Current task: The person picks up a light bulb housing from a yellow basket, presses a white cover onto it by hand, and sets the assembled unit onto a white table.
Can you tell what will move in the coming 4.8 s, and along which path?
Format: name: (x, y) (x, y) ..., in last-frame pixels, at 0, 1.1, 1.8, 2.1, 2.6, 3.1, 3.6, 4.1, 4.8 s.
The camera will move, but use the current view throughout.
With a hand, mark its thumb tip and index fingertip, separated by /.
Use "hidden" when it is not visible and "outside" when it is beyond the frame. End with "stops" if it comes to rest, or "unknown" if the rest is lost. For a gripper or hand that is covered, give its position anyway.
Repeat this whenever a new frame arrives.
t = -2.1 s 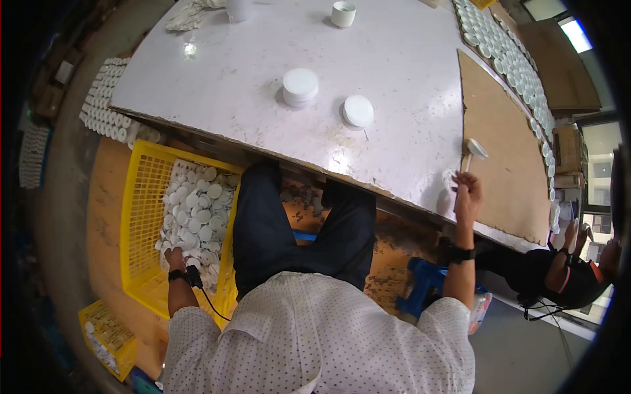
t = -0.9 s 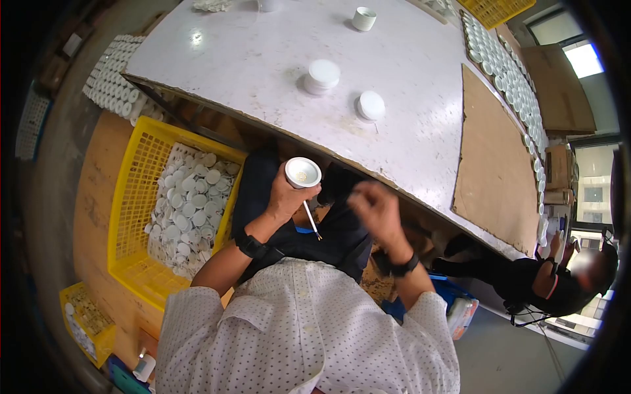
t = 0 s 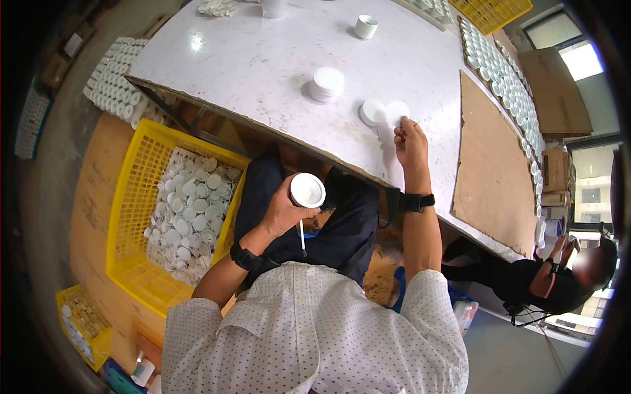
white lamp housing with wire: (308, 190) (330, 188) (318, 191) (228, 170) hidden hidden hidden hidden hidden
white lamp housing with wire: hidden hidden hidden hidden hidden hidden (525, 184) (525, 184) (511, 172)
short stack of white covers: (373, 112) (373, 112) (373, 112) (373, 112) (370, 109) (406, 133) (409, 138) stops
tall stack of white covers: (326, 85) (326, 85) (326, 85) (326, 85) (326, 85) (326, 85) (334, 88) (333, 93) (363, 104)
white round cover: (396, 113) (329, 186) (318, 190) (228, 169) hidden hidden hidden hidden hidden
left hand: (317, 210)/(307, 180) (336, 193)/(330, 169) (316, 185)/(320, 171) (225, 168)/(223, 158) (215, 183)/(213, 175) (308, 82)/(305, 82) (331, 80)/(317, 82) (328, 87)/(316, 85) (350, 99)/(340, 96)
right hand: (405, 117)/(403, 121) (337, 184)/(346, 187) (334, 186)/(342, 191) (376, 154)/(388, 144) (365, 116)/(371, 97) (399, 135)/(411, 117) (413, 177)/(437, 156) (482, 167)/(483, 161) (492, 161)/(491, 160)

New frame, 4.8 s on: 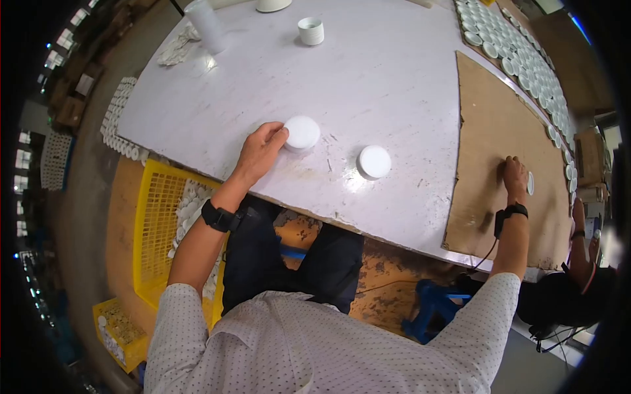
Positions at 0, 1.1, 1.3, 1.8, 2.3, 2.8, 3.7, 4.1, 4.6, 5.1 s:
white lamp housing with wire: (529, 183) (281, 275) (236, 258) (218, 259) (220, 262) (219, 271) (215, 279) (216, 275) (197, 225) hidden
white round cover: hidden hidden hidden (376, 157) (379, 178) (326, 216) (270, 244) (269, 240) (211, 216) hidden
left hand: (284, 133)/(281, 128) (327, 259)/(327, 234) (289, 249)/(285, 219) (268, 255)/(262, 222) (271, 257)/(265, 223) (278, 261)/(274, 220) (268, 247)/(272, 224) (269, 244)/(271, 223) (204, 210)/(206, 206) (192, 250)/(184, 245)
right hand: (510, 165)/(508, 163) (302, 294)/(291, 286) (327, 265)/(318, 257) (381, 156)/(390, 167) (385, 185)/(383, 185) (332, 226)/(330, 221) (288, 266)/(273, 250) (284, 258)/(271, 247) (351, 231)/(351, 220) (367, 179)/(397, 155)

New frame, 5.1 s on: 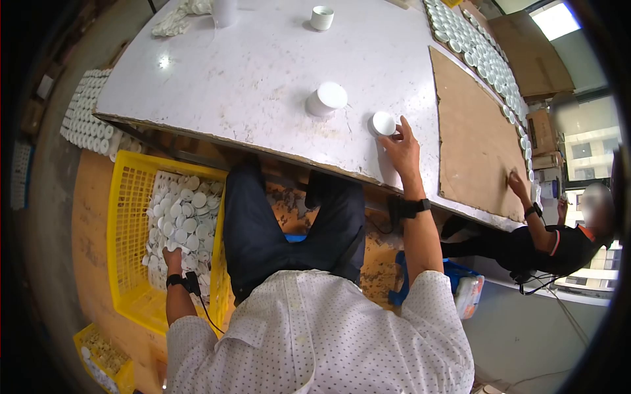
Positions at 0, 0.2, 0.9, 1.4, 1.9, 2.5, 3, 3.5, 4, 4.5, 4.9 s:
white lamp housing with wire: hidden (499, 152) (499, 152) (497, 149) (473, 145) (416, 169) (325, 195) (287, 198) (288, 199) (293, 196) (303, 191)
short stack of white covers: (383, 124) (376, 121) (366, 121) stops
white round cover: hidden hidden hidden hidden hidden hidden hidden (366, 118) (370, 120) (381, 138) (369, 158)
left hand: (176, 248)/(165, 244) (188, 244)/(179, 239) (204, 218)/(203, 213) (215, 208)/(214, 203) (241, 193)/(242, 185) (314, 215)/(316, 201) (335, 212)/(320, 180) (300, 214)/(284, 186) (299, 214)/(285, 187) (304, 211)/(289, 182) (312, 208)/(300, 176)
right hand: (381, 139)/(402, 119) (373, 136)/(395, 116) (479, 138)/(481, 134) (479, 135)/(476, 136) (461, 166)/(459, 164) (399, 218)/(393, 212) (341, 253)/(335, 245) (372, 118)/(383, 126) (377, 117)/(384, 127) (385, 143)/(386, 143) (373, 155)/(369, 158)

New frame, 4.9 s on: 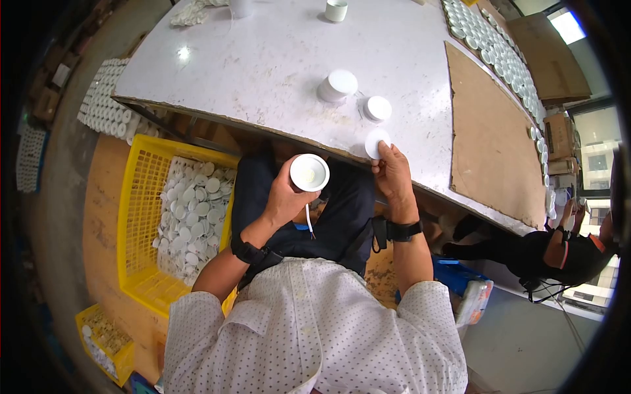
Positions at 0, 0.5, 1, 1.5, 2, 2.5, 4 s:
white lamp housing with wire: (310, 172) (311, 172) (313, 179) (317, 183) (332, 178) (272, 168) hidden
white lamp housing with wire: hidden hidden (510, 135) (510, 135) (510, 135) (510, 135) (439, 148)
white round cover: (378, 145) (341, 171) (316, 177) (318, 182) (323, 180) (257, 172) hidden
right hand: (382, 142)/(378, 145) (346, 167)/(343, 170) (319, 175)/(330, 172) (319, 179)/(335, 182) (326, 177)/(342, 182) (463, 135)/(462, 136) (432, 197)/(430, 196)

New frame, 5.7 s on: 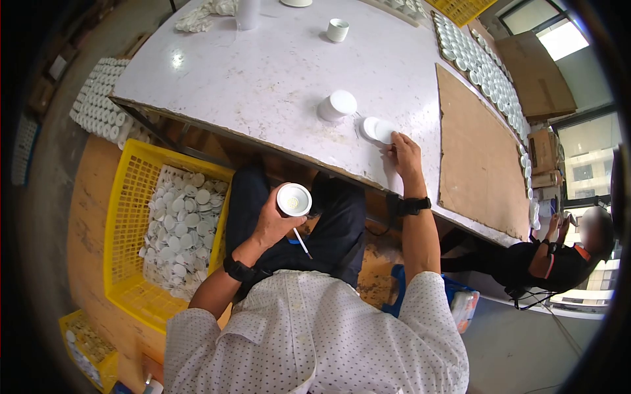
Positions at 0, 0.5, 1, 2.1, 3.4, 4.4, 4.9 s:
white lamp housing with wire: (294, 200) (312, 195) (315, 191) (333, 194) hidden hidden hidden
white lamp housing with wire: hidden hidden (502, 183) (502, 183) (502, 183) (453, 156) (403, 174)
white round cover: (385, 132) (388, 152) (322, 193) (312, 196) hidden hidden hidden
left hand: (304, 218)/(293, 188) (313, 215)/(303, 182) (321, 213)/(310, 173) (313, 201)/(311, 180) (188, 236)/(184, 228) (171, 244)/(169, 241) (176, 241)/(175, 238)
right hand: (394, 132)/(390, 135) (394, 153)/(393, 156) (327, 189)/(338, 193) (323, 194)/(330, 200) (490, 176)/(489, 172) (438, 196)/(438, 189) (395, 219)/(389, 219)

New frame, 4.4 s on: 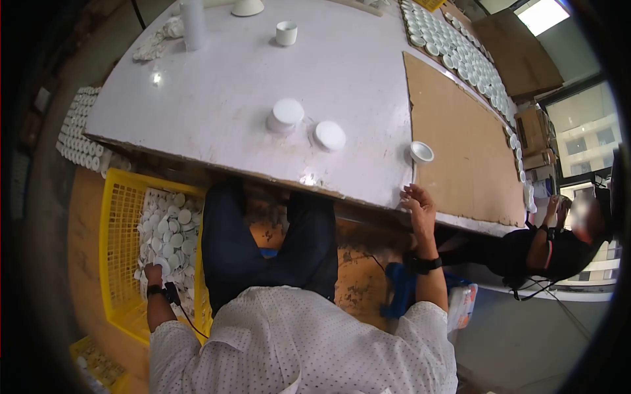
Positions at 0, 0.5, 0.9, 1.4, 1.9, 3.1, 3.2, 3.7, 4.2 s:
white lamp housing with wire: (422, 152) (362, 180) (292, 190) (241, 207) (235, 220) (259, 217) (259, 216) (265, 216) (202, 202)
white round cover: hidden hidden hidden hidden (339, 139) (270, 210) (270, 209) (271, 211) (196, 203)
left hand: (159, 266)/(157, 263) (164, 262)/(163, 259) (269, 223)/(260, 193) (268, 217)/(251, 191) (262, 230)/(246, 201) (274, 220)/(267, 191) (272, 219)/(267, 192) (272, 219)/(269, 194) (195, 205)/(188, 193)
right hand: (411, 196)/(411, 188) (362, 227)/(357, 227) (313, 240)/(307, 241) (324, 183)/(334, 177) (345, 137)/(349, 146) (276, 207)/(287, 205) (275, 206)/(287, 206) (276, 209)/(288, 213) (398, 158)/(397, 159)

